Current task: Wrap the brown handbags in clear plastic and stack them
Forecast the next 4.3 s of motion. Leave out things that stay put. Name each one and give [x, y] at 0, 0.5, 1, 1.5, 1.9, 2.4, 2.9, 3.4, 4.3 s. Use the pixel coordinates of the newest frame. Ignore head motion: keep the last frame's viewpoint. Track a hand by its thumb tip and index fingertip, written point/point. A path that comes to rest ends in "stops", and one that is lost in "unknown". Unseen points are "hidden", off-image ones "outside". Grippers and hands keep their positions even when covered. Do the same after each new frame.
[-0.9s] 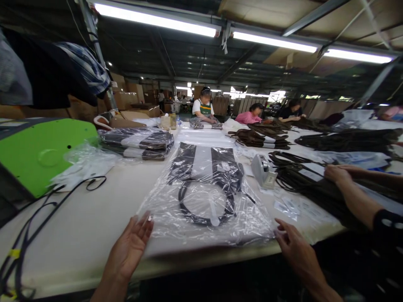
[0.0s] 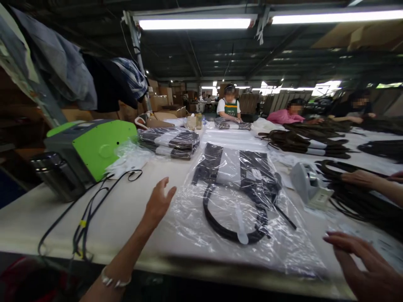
brown handbags in clear plastic bag: [234, 185] [234, 185] [234, 185] [234, 185] [234, 185] [229, 184] [231, 183] [231, 181] [228, 193]
left hand: [172, 189]/[167, 182] [183, 182]/[178, 178] [212, 172]/[208, 164] [221, 156]/[220, 150] [215, 153]/[211, 149] [215, 152]/[208, 148] [209, 163]/[206, 155] [200, 169]/[193, 166] [187, 199]/[178, 204]

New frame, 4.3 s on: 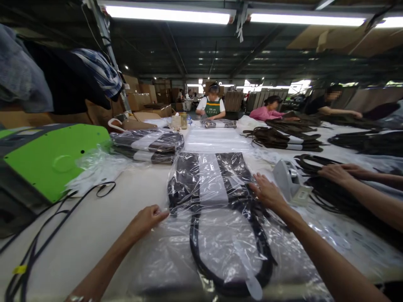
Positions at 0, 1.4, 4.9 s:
left hand: [169, 212]/[158, 218] [134, 259]/[134, 263] unknown
right hand: [251, 186]/[252, 178] [210, 193]/[214, 180] [306, 225]/[299, 224]

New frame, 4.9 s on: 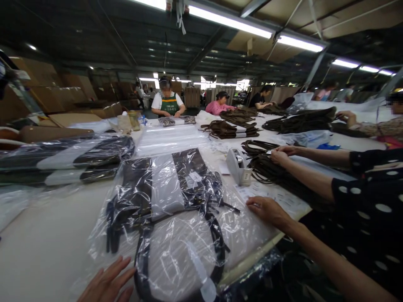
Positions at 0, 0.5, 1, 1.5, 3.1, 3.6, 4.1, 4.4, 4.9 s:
short barcode label strip: hidden hidden [212, 187] [168, 281] hidden [208, 267] [202, 262] [197, 260] [206, 248]
long barcode label strip: hidden hidden hidden hidden [245, 191] [245, 191] [244, 186] [246, 178] [247, 189]
right hand: [250, 205]/[246, 205] [226, 173]/[221, 173] [220, 184]/[222, 183] [190, 276]/[192, 256] [241, 196]/[241, 182] [241, 196]/[243, 187] [237, 180]/[241, 175] [244, 173]/[248, 170] [242, 179]/[245, 180]

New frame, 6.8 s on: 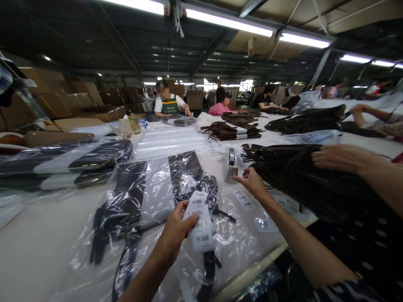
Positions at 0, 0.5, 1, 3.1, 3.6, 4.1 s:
long barcode label strip: [200, 221] [224, 192] [239, 194] hidden hidden hidden
small barcode sticker: hidden hidden hidden outside [116, 243] [112, 250]
left hand: [202, 214]/[195, 203] [223, 190]/[223, 182] [237, 190]/[231, 180] unknown
right hand: [233, 178]/[242, 172] [229, 172]/[238, 169] [234, 167]/[242, 164] outside [115, 243]/[128, 241] [126, 226]/[131, 222]

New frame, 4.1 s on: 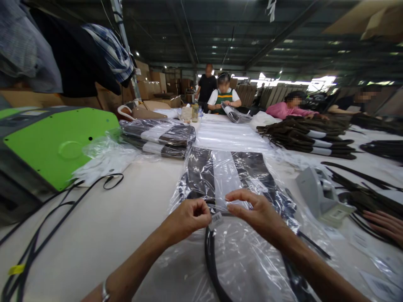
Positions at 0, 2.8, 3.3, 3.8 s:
left hand: [210, 220]/[206, 221] [188, 218]/[194, 202] [189, 217]/[193, 197] [181, 222]/[172, 198]

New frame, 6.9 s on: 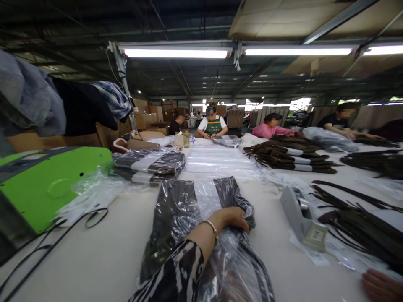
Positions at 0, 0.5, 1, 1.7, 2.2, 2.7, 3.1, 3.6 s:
brown handbags in clear plastic bag: [200, 231] [211, 247] [218, 255] [223, 237] [221, 246] [218, 266] [216, 272] [218, 256]

